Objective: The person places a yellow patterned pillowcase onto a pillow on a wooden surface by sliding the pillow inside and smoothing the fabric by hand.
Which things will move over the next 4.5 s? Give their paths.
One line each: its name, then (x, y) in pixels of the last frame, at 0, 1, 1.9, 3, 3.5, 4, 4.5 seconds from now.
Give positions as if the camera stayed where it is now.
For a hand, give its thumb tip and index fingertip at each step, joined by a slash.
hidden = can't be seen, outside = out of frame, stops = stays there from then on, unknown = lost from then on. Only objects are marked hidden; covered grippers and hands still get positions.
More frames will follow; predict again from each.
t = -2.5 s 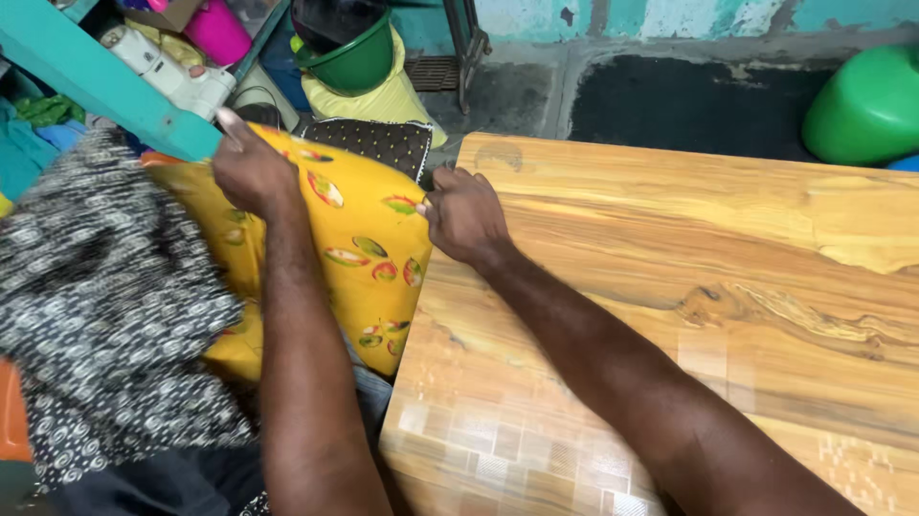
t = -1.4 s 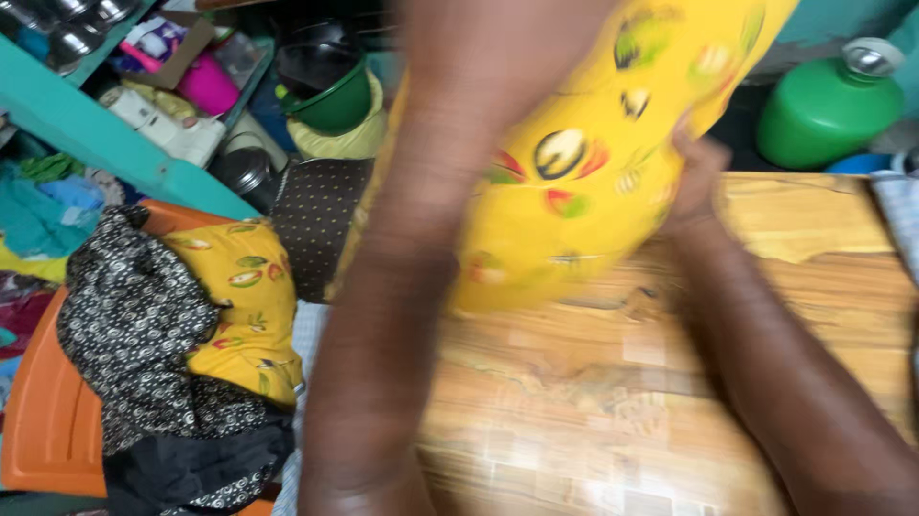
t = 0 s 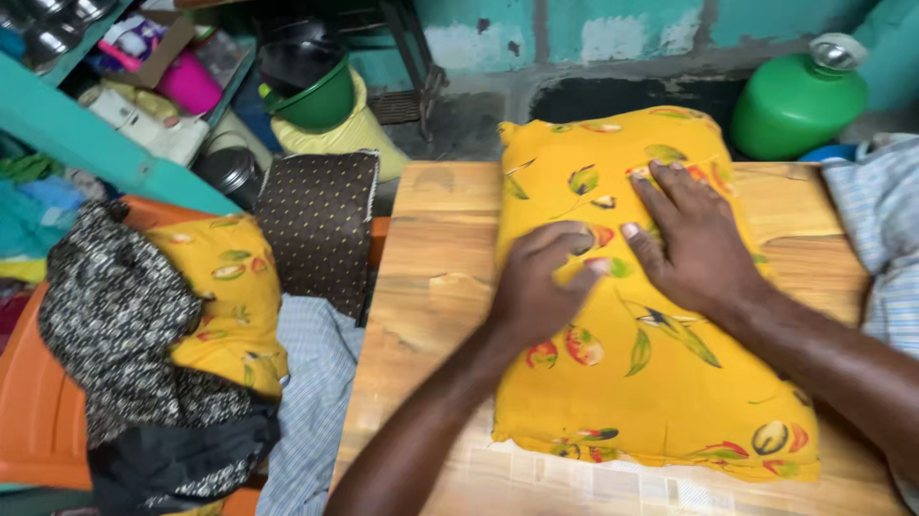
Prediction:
yellow fruit-patterned pillow: (639, 294) (683, 312) (683, 312) (683, 312) (689, 329) (687, 325) (668, 308)
light blue checked pillowcase: (312, 401) (307, 323) (644, 155) (620, 182) (520, 176) (451, 267) (451, 267)
left hand: (598, 267)/(585, 244) (276, 270)/(267, 273) (657, 204)/(650, 183) (619, 252)/(618, 185) (459, 196)/(430, 179) (587, 228)/(521, 163) (634, 175)/(572, 124)
right hand: (630, 232)/(634, 180) (427, 280)/(414, 248) (730, 148)/(719, 156) (667, 227)/(649, 221) (665, 226)/(668, 183) (655, 241)/(674, 171) (642, 260)/(643, 214)

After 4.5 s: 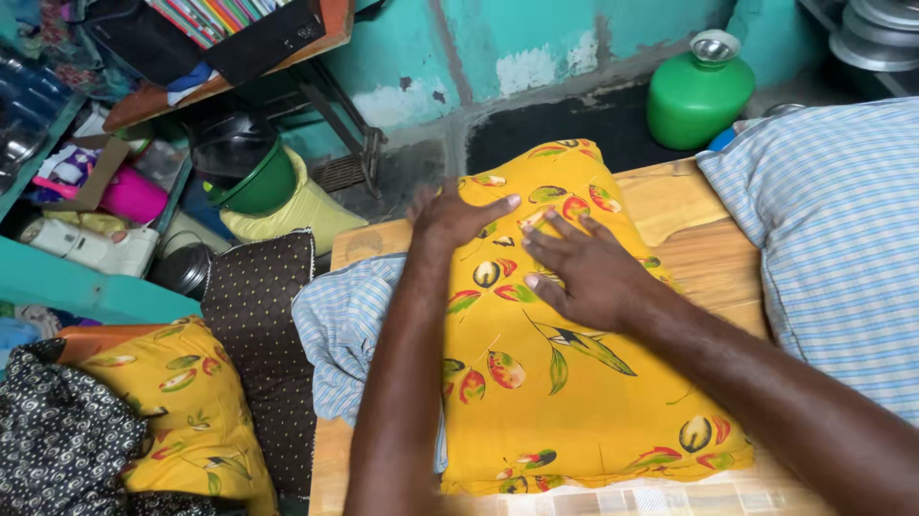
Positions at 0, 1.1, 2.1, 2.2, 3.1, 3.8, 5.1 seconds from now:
yellow fruit-patterned pillow: (567, 322) (570, 340) (569, 342) (568, 339) (560, 347) (565, 328) (603, 326)
left hand: (516, 207)/(458, 171) (476, 178)/(462, 203) (590, 182)/(559, 185) (593, 187)/(562, 176) (615, 182)/(579, 167) (528, 168)/(498, 187) (493, 214)/(495, 202)
right hand: (532, 285)/(528, 241) (484, 306)/(496, 244) (540, 293)/(547, 230) (541, 292)/(549, 230) (541, 289)/(549, 229) (550, 260)/(569, 201) (536, 292)/(530, 230)

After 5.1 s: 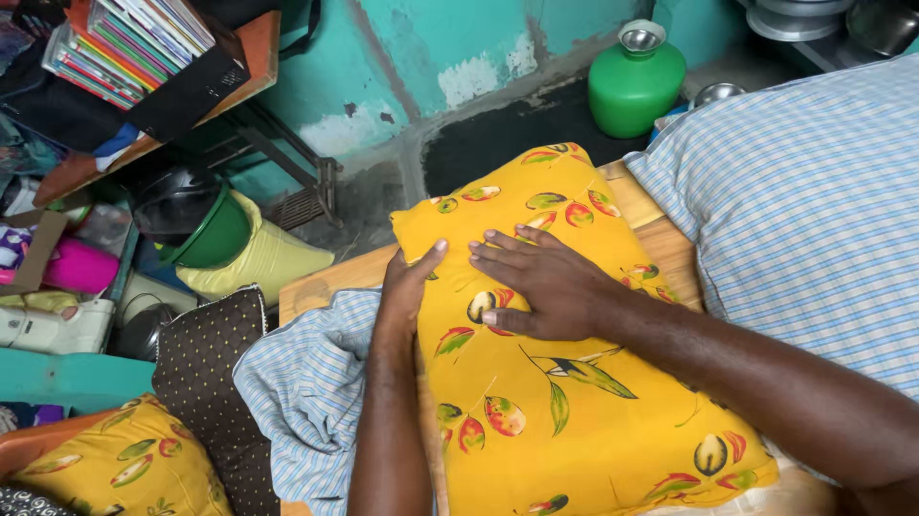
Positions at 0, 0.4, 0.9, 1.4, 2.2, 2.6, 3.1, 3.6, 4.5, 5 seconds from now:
yellow fruit-patterned pillow: (563, 344) (562, 339) (563, 332) (558, 327) (542, 305) (538, 306) (542, 274) (529, 266) stops
left hand: (440, 242)/(442, 228) (450, 235)/(435, 223) (469, 296)/(465, 271) (466, 287)/(426, 276) (482, 304)/(444, 272) (463, 298)/(434, 279) (472, 293)/(441, 290) (488, 309)/(438, 300) (499, 353)/(440, 324) (556, 314)/(511, 259)
right hand: (489, 322)/(476, 257) (485, 309)/(483, 259) (486, 306)/(479, 244) (484, 297)/(477, 240) (491, 320)/(484, 250) (488, 321)/(476, 264) (485, 368)/(486, 274) (481, 356)/(481, 266) (491, 329)/(479, 271) (626, 288)/(649, 243)

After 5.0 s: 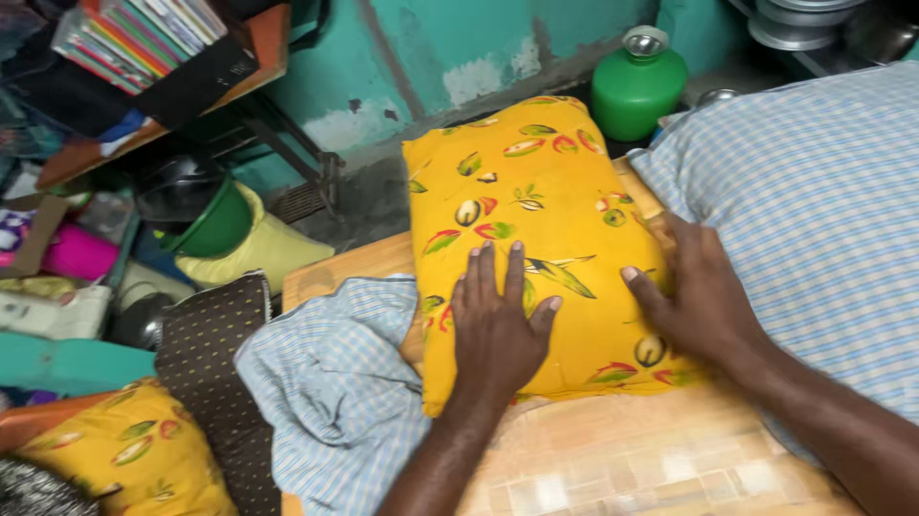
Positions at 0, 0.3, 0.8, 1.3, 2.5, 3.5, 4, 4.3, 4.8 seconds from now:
yellow fruit-patterned pillow: (534, 255) (533, 257) (519, 257) (522, 271) (513, 308) (506, 309) (509, 309) (504, 314) (498, 323)
left hand: (557, 300)/(514, 245) (560, 300)/(521, 244) (628, 274)/(615, 219) (650, 342)/(619, 282) (637, 300)/(608, 231) (621, 175)/(603, 132) (615, 175)/(589, 144) (608, 183)/(588, 138) (610, 206)/(563, 167)
right hand: (626, 277)/(649, 233) (617, 291)/(624, 309) (622, 288)/(601, 283) (638, 251)/(621, 277) (637, 221)/(620, 242) (617, 172)/(600, 179) (629, 154)/(616, 161) (605, 175)/(593, 170) (614, 196)/(614, 179)

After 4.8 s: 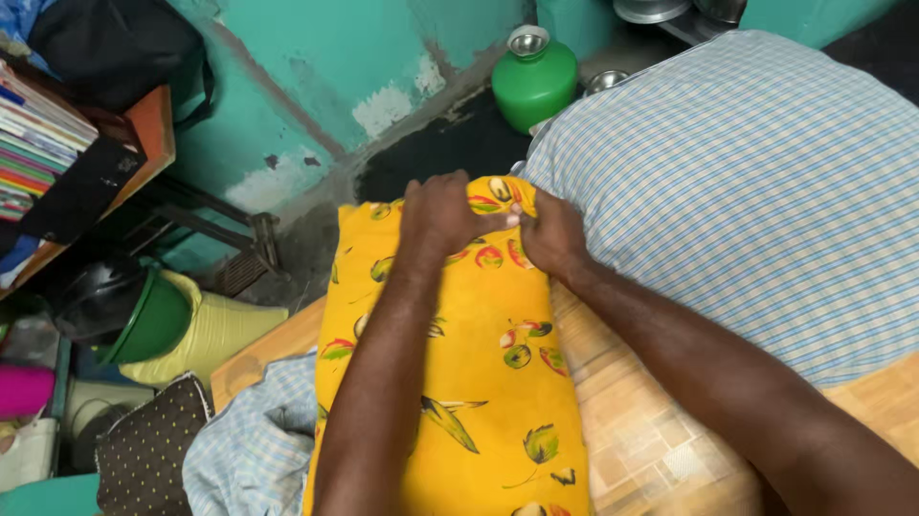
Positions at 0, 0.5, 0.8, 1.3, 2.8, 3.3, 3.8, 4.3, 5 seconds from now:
yellow fruit-patterned pillow: (442, 361) (441, 359) (440, 353) (451, 356) (480, 358) (503, 354) stops
left hand: (516, 226)/(466, 198) (455, 191)/(425, 199) (420, 182)/(390, 211) (404, 163)/(389, 193) (403, 261)/(398, 251) (401, 262)/(371, 278) (410, 326)/(404, 311) (407, 360)/(397, 356) (434, 384)/(408, 385)
right hand: (522, 212)/(519, 195) (514, 205)/(515, 188) (491, 206)/(509, 169) (451, 289)/(445, 221) (443, 310)/(441, 246) (435, 306)/(443, 246) (430, 317)/(405, 285) (435, 312)/(407, 283) (426, 383)/(411, 317)

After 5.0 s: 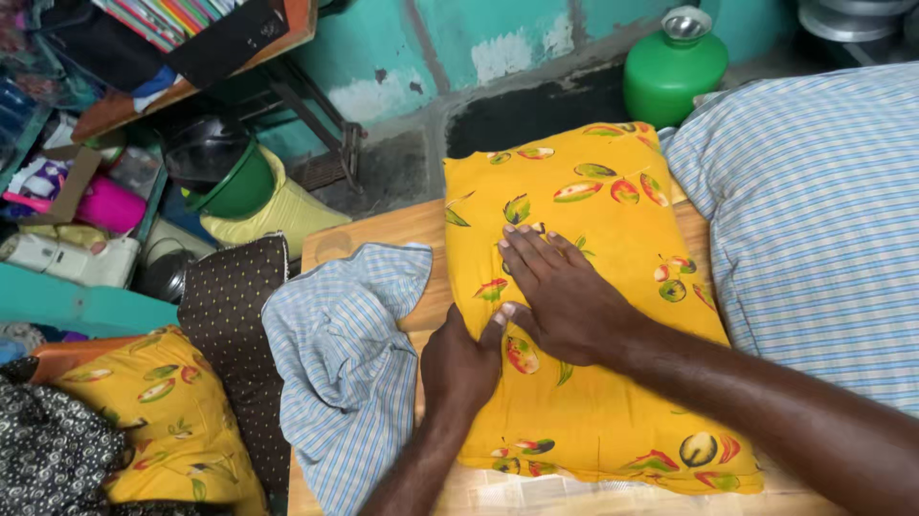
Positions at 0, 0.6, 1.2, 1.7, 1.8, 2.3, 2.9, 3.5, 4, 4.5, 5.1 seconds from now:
yellow fruit-patterned pillow: (582, 304) (579, 298) (547, 180) (602, 235) (597, 255) (586, 272) (577, 263) (588, 271) (584, 273) (577, 276) (572, 274)
left hand: (507, 316)/(476, 311) (492, 368)/(485, 340) (528, 247)/(502, 218) (588, 339)/(581, 326) (589, 387)/(587, 372) (556, 308)/(519, 257) (613, 394)/(573, 278) (506, 257)/(474, 215) (487, 203)/(456, 206) (509, 184)/(478, 198) (575, 150)/(534, 173)
right hand: (505, 311)/(508, 245) (528, 348)/(536, 264) (552, 256)/(595, 177) (660, 174)/(668, 113) (614, 224)/(612, 154) (577, 286)/(585, 222) (565, 246)/(570, 184) (552, 271)/(541, 223) (522, 315)/(541, 229) stops

